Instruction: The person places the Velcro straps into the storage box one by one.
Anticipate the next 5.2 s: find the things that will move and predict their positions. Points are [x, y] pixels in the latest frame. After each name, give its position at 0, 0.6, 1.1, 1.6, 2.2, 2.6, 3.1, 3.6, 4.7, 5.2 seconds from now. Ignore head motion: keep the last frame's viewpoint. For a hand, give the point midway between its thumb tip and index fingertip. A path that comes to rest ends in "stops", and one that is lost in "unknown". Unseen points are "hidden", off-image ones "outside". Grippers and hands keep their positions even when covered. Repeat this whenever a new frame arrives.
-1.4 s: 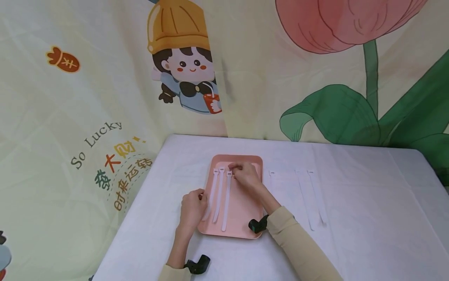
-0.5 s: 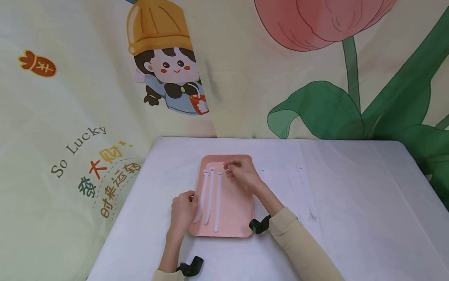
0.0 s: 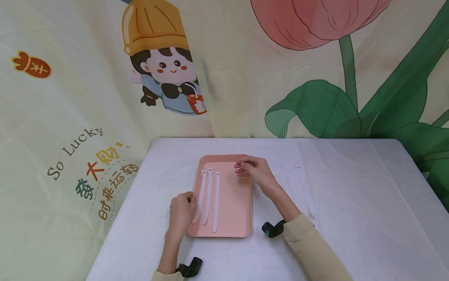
white Velcro strap: [262, 201] [262, 201] [262, 201] [262, 199] [262, 197] [262, 197] [263, 196] [263, 194] [255, 191] [246, 188]
right hand: [228, 162] [251, 159] [249, 161] [248, 166] [247, 167] [247, 165] [250, 163] [251, 160] [243, 154] [235, 150]

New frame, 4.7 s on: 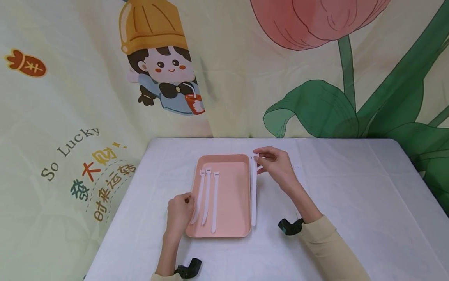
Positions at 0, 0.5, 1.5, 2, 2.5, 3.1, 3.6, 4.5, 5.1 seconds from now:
white Velcro strap: [254, 191] [245, 188] [224, 193] [223, 194] stops
right hand: [242, 154] [233, 150] [213, 163] [213, 165] [210, 166] [209, 168] [210, 165] [246, 158] [271, 157]

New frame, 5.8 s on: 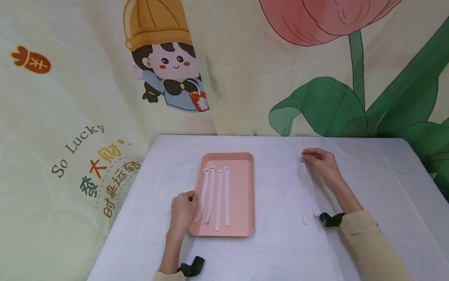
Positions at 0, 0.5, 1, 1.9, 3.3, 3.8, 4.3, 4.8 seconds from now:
white Velcro strap: [308, 192] [308, 191] [308, 192] [307, 191] [309, 189] [297, 189] [281, 189] [266, 188]
right hand: [292, 154] [291, 158] [292, 161] [291, 162] [291, 152] [280, 152] [266, 152] [253, 151]

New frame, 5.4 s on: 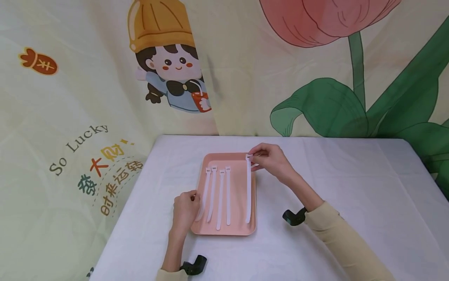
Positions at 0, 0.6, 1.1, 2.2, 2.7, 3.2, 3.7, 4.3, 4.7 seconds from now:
white Velcro strap: [249, 189] [238, 192] stops
right hand: [238, 156] [226, 160] [223, 166] [223, 164] [231, 159] [253, 154] [274, 154] [278, 155] [279, 156]

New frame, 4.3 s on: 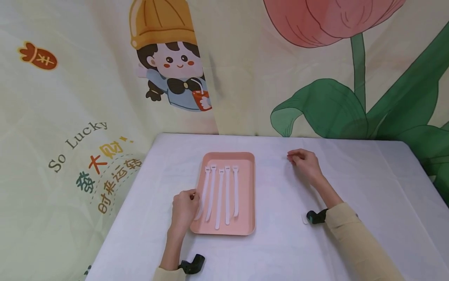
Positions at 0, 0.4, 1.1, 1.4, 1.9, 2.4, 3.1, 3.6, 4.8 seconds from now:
white Velcro strap: [297, 195] [297, 195] [297, 195] [297, 195] [297, 195] [296, 194] [292, 192] [285, 189] [251, 190]
right hand: [278, 155] [278, 156] [277, 163] [278, 164] [277, 163] [276, 163] [274, 158] [270, 156] [237, 156]

